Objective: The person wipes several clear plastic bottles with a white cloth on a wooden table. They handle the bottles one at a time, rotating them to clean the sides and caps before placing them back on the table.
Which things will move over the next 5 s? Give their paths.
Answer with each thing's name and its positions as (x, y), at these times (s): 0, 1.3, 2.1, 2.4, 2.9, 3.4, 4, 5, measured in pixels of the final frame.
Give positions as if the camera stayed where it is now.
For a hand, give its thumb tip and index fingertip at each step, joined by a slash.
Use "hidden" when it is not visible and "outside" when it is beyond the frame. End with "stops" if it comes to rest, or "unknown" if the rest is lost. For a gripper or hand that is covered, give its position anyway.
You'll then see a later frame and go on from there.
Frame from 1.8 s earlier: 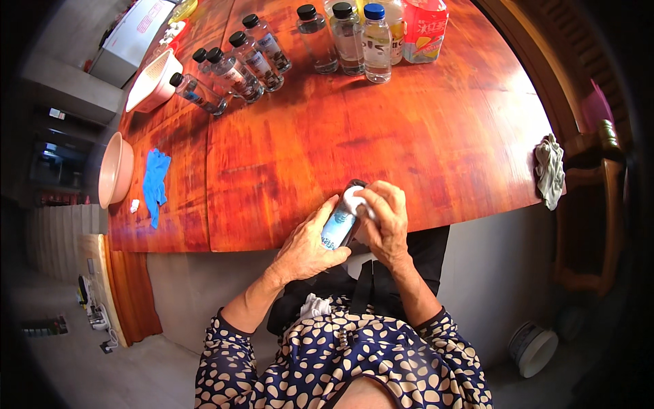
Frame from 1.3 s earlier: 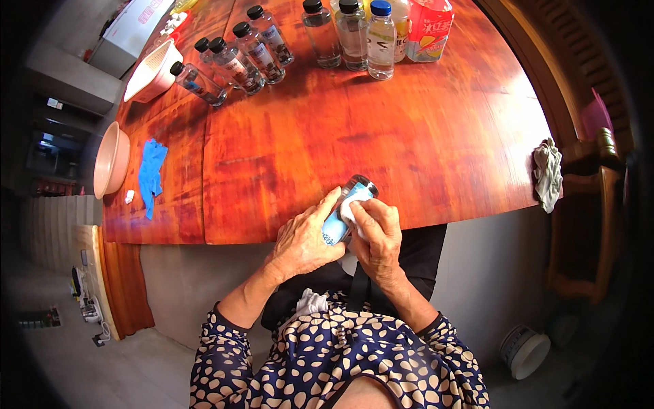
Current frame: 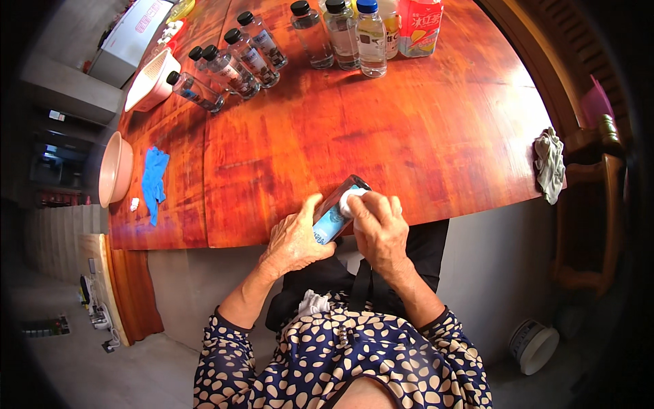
clear bottle with black cap and blue label: (336, 215) (344, 208) (336, 212) (330, 209) (313, 243) (313, 250) (333, 243) (333, 244)
white cloth: (350, 200) (351, 203) (364, 196) (382, 207) (359, 243) (350, 242) (367, 223) (362, 207)
left hand: (331, 244)/(322, 201) (328, 236)/(329, 193) (324, 230)/(324, 190) (324, 237)/(315, 193) (316, 265)/(311, 222) (319, 269)/(310, 227) (344, 278)/(331, 220) (333, 270)/(335, 221)
right hand: (362, 219)/(354, 199) (348, 232)/(341, 206) (362, 223)/(357, 200) (380, 206)/(381, 187) (350, 258)/(360, 241) (343, 261)/(350, 228) (375, 229)/(366, 194) (369, 192)/(365, 176)

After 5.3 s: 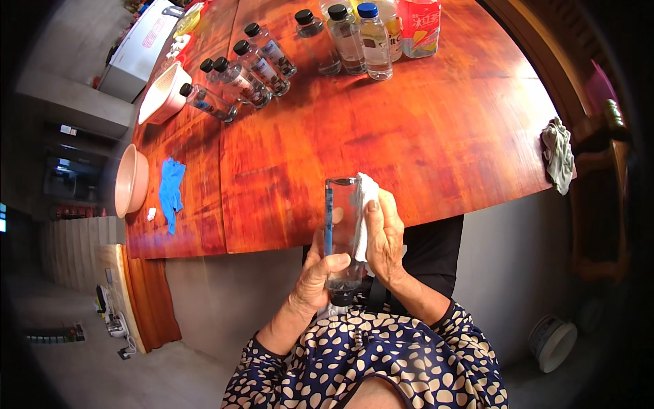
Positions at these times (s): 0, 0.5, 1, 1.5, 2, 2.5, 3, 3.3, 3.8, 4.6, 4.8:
clear bottle with black cap and blue label: (342, 237) (333, 220) (338, 231) (329, 214) (344, 217) (327, 223) (328, 219) (333, 216) (338, 220) (350, 241) (348, 257)
white cloth: (364, 212) (332, 253) (355, 215) (333, 243) (397, 172) (363, 182) (363, 208) (338, 222) (374, 216) (367, 190) (375, 204)
left hand: (344, 258)/(337, 213) (315, 221)/(340, 220) (318, 221)/(349, 219) (306, 207)/(342, 204) (353, 247)/(308, 203) (368, 250)/(342, 206) (365, 238)/(325, 204) (367, 240)/(332, 208) (374, 245)/(340, 206) (372, 274)/(360, 221) (357, 297)/(374, 249)
right hand: (371, 201)/(363, 188) (339, 274)/(329, 249) (357, 205)/(355, 183) (330, 268)/(337, 243) (376, 187)/(386, 160) (343, 194)/(347, 170) (343, 214)/(357, 203) (339, 231)/(336, 222) (356, 212)/(366, 206) (380, 162)/(347, 178) (391, 182)/(335, 196)

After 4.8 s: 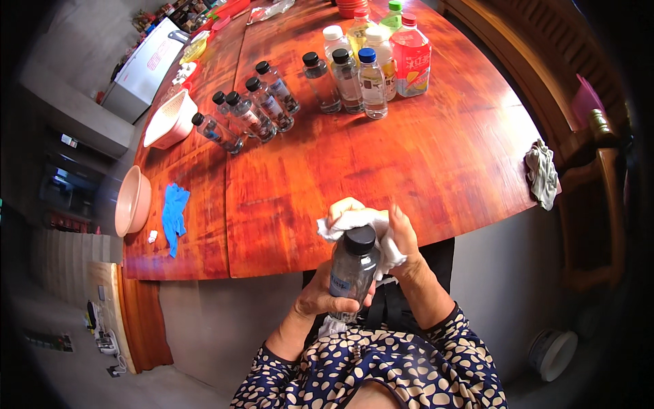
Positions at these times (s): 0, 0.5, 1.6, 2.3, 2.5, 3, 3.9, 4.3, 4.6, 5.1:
clear bottle with black cap and blue label: (350, 273) (348, 272) (297, 204) (344, 103) (346, 99) stops
white cloth: (373, 227) (367, 225) (353, 243) (367, 215) (367, 216) (368, 218) (358, 219) (359, 202) (354, 206) (354, 206)
clear bottle with black cap and pale picture label: (271, 106) (271, 106) (271, 106) (271, 106) (271, 106) (271, 106) (271, 106) (274, 104) (278, 126) (289, 197)
left hand: (358, 310)/(372, 268) (361, 311)/(367, 254) (316, 219)/(287, 190) (358, 121)/(336, 99) (359, 115)/(341, 102) (365, 118)/(342, 97) (268, 94)/(238, 81) (275, 92)/(258, 92) (281, 115)/(263, 111) (252, 184)/(254, 161)
right hand: (387, 208)/(339, 221) (364, 249)/(339, 226) (345, 227)/(338, 223) (362, 223)/(371, 215) (361, 226)/(369, 215) (365, 230)/(371, 214) (359, 238)/(364, 212) (355, 235)/(359, 204) (315, 179)/(321, 128) (291, 230)/(298, 181)

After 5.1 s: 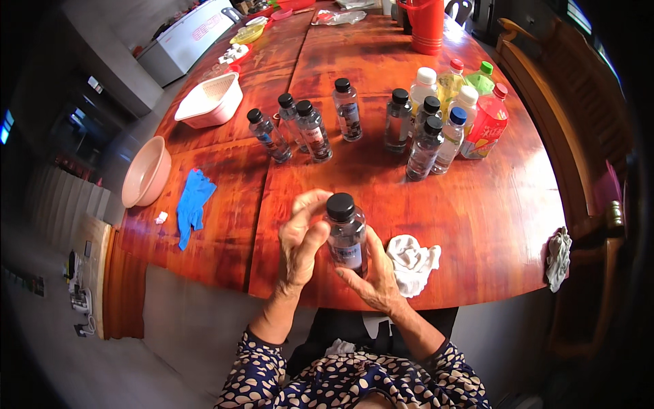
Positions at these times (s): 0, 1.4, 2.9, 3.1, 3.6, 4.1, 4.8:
white cloth: (412, 264) (402, 307) (421, 312) (434, 332) (431, 329) (429, 319) (421, 317)
clear bottle with black cap and pale picture label: (347, 238) (370, 295) (381, 311) (385, 319) (389, 309) (394, 307) (392, 303)
left hand: (329, 227)/(327, 196) (385, 315)/(375, 276) (378, 333)/(391, 284) (384, 344)/(398, 293) (405, 335)/(395, 292) (404, 324)/(394, 288) (401, 334)/(394, 289)
right hand: (339, 272)/(360, 224) (381, 311)/(398, 286) (409, 302)/(407, 291) (427, 323)/(429, 315) (420, 312)/(413, 303) (417, 320)/(414, 306) (429, 287)/(410, 276)

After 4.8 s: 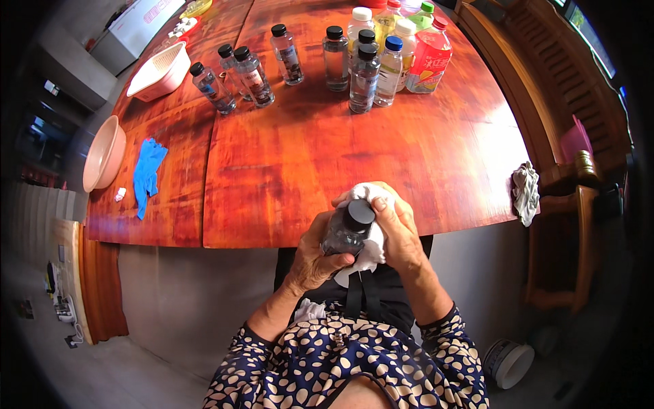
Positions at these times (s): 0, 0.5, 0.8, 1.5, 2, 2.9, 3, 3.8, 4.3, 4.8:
white cloth: (372, 231) (359, 232) (368, 233) (364, 227) (374, 240) (357, 229) (353, 232) (383, 230) (365, 216) (317, 246)
clear bottle with black cap and pale picture label: (345, 232) (336, 224) (337, 233) (336, 227) (340, 241) (331, 218) (328, 217) (347, 243) (334, 216) (312, 194)
left hand: (356, 259)/(344, 215) (347, 242)/(332, 203) (339, 257)/(332, 213) (335, 249)/(333, 210) (326, 258)/(349, 212) (364, 247)/(338, 203) (362, 245)/(337, 203) (362, 279)/(361, 238) (353, 256)/(341, 200) (253, 221)/(323, 189)
right hand: (376, 198)/(356, 193) (353, 238)/(358, 212) (362, 230)/(361, 214) (356, 236)/(360, 202) (350, 251)/(340, 202) (335, 234)/(358, 216) (334, 237)/(354, 220) (373, 220)/(333, 205) (354, 223)/(352, 176) (318, 257)/(314, 239)

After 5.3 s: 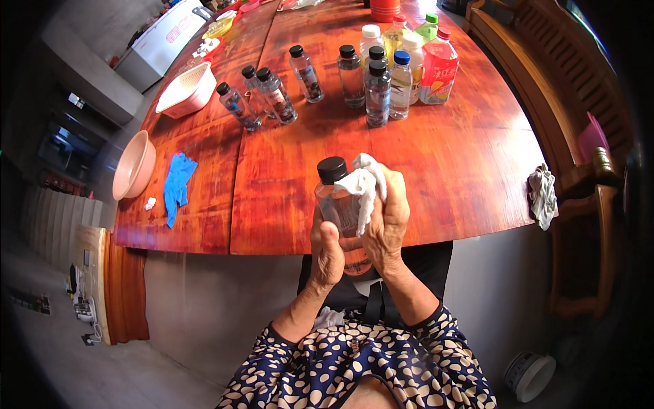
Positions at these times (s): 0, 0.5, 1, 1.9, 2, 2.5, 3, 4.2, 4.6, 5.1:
white cloth: (367, 186) (343, 233) (360, 191) (340, 186) (364, 191) (353, 236) (349, 216) (345, 184) (342, 200) (347, 198)
clear bottle with black cap and pale picture label: (342, 215) (316, 199) (343, 222) (355, 230) (346, 223) (315, 206) (306, 202) (338, 226) (330, 227) (343, 236)
left hand: (314, 225)/(337, 193) (290, 213)/(323, 196) (315, 226)/(336, 196) (339, 247)/(334, 203) (332, 239)/(328, 197) (280, 221)/(306, 186) (271, 204)/(298, 181) (319, 229)/(332, 203) (317, 234)/(327, 204) (314, 237)/(327, 204)
right hand: (365, 192)/(367, 165) (347, 246)/(357, 219) (361, 189)/(349, 169) (364, 188)/(345, 182) (368, 190)/(350, 176) (365, 218)/(351, 205) (353, 220)/(362, 200) (348, 200)/(352, 191) (341, 217)/(346, 204) (349, 191)/(337, 191)

